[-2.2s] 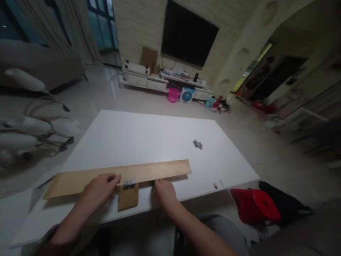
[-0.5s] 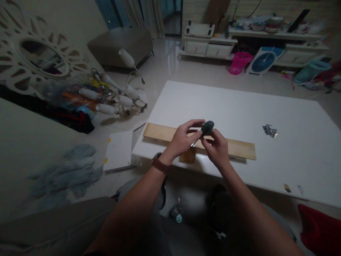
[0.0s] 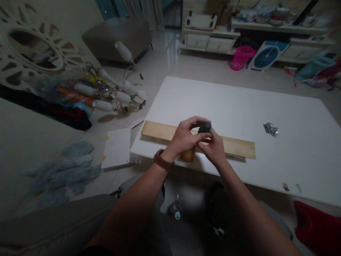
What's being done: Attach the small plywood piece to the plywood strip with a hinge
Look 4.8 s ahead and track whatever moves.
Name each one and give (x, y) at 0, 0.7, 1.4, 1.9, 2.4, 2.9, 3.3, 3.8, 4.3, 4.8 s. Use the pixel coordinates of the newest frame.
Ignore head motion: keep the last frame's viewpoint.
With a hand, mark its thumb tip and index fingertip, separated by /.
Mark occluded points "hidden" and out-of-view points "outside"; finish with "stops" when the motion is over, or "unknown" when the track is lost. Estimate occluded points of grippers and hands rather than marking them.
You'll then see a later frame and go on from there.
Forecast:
left hand: (212, 134)/(210, 124) (209, 136)/(208, 123) (210, 138)/(208, 123) (209, 138)/(208, 123) (208, 139)/(208, 126) (206, 139)/(209, 124) (207, 141)/(210, 123) (207, 139)/(207, 124) (207, 138)/(206, 123) (205, 136)/(206, 124)

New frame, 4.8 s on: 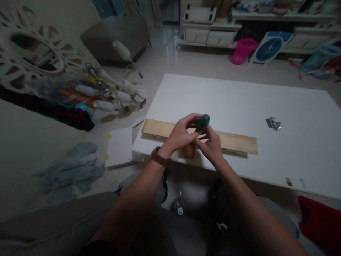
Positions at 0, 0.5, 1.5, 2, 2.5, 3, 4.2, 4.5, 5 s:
green-handled screwdriver: (201, 124) (201, 125) (202, 124) (201, 124) (203, 125) (201, 124) (210, 128) (231, 127) (236, 125)
left hand: (205, 132)/(205, 120) (205, 133)/(205, 120) (205, 132)/(205, 119) (205, 132)/(204, 120) (204, 132)/(206, 119) (204, 132)/(204, 118) (201, 130)/(206, 118) (191, 138)/(196, 137) (193, 140)/(192, 142)
right hand: (195, 137)/(197, 128) (196, 136)/(197, 127) (194, 136)/(197, 128) (195, 135)/(198, 128) (197, 135)/(198, 128) (196, 136)/(198, 128) (197, 134)/(198, 129) (209, 127)/(216, 119) (221, 128)/(222, 123)

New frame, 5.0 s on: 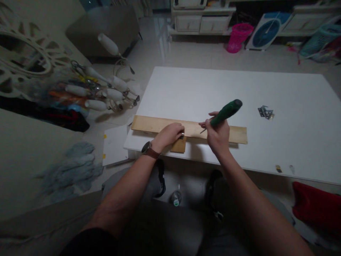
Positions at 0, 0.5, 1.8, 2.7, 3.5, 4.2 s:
green-handled screwdriver: (222, 116) (220, 115) (215, 115) (197, 148) (204, 116) (186, 116)
thin dark screw: hidden hidden (202, 128) (225, 154) hidden hidden
left hand: (183, 134)/(182, 136) (182, 134)/(183, 136) (187, 131)/(187, 132) (173, 130)/(175, 129) (175, 143)/(174, 146) (174, 137)/(177, 137)
right hand: (206, 119)/(208, 115) (206, 120)/(207, 116) (204, 122)/(203, 119) (203, 150)/(200, 150) (198, 123)/(202, 121) (179, 121)/(181, 118)

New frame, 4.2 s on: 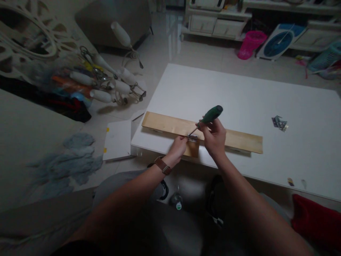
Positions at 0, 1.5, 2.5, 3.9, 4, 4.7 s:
green-handled screwdriver: (208, 118) (202, 118) (199, 120) (196, 121) (197, 120) (200, 117)
left hand: (187, 138)/(190, 139) (185, 140)/(179, 137) (192, 133)/(195, 133) (189, 133)/(190, 135) (191, 133)/(194, 134) (190, 132)/(195, 133)
right hand: (199, 123)/(201, 119) (193, 127)/(200, 114) (191, 128)/(198, 117) stops

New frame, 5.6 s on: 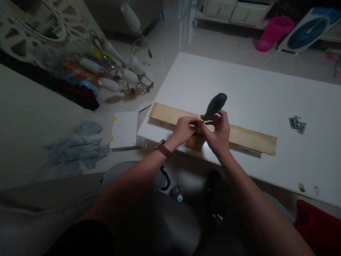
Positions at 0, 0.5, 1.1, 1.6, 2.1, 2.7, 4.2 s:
green-handled screwdriver: (212, 110) (213, 112) (209, 114) (214, 118) (236, 114) (228, 111) (193, 128)
left hand: (198, 126)/(203, 126) (198, 127)/(201, 127) (198, 129)/(205, 128) (199, 128)/(203, 132) (196, 131)/(198, 133) (197, 131)/(197, 132) (188, 140)/(193, 141)
right hand: (200, 123)/(210, 110) (199, 122)/(209, 111) (205, 121)/(207, 113) (204, 120)/(202, 117) (217, 115)/(217, 113) (220, 121)/(220, 117) (199, 134)/(197, 133)

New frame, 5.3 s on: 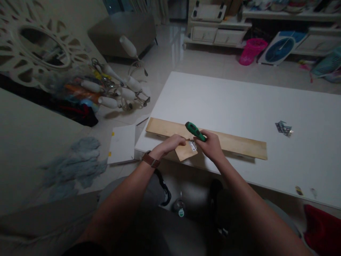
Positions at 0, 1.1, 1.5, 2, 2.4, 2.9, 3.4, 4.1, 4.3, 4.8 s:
green-handled screwdriver: (199, 134) (202, 141) (212, 142) (211, 145) (211, 150) (224, 147) (218, 159) (217, 152) (220, 150) (228, 149)
small plywood piece with metal hinge: (186, 150) (187, 155) (190, 159) (194, 162) (193, 162) (193, 166) (187, 143) (202, 162) (206, 157) (214, 150)
left hand: (184, 144)/(183, 145) (187, 149)/(184, 150) (190, 152)/(186, 152) (197, 156)/(190, 158) (197, 155)/(191, 158) (197, 160)/(190, 161) (188, 135)/(186, 139) (195, 166)/(202, 157) (200, 158)/(204, 147) (209, 161)/(214, 145)
right hand: (195, 139)/(196, 139) (197, 147)/(196, 147) (204, 149)/(205, 149) (203, 152)/(203, 153) (207, 154)/(205, 154) (218, 152)/(219, 155) (223, 163)/(220, 163) (208, 156)/(205, 155) (213, 155)/(215, 159) (217, 151)/(221, 154)

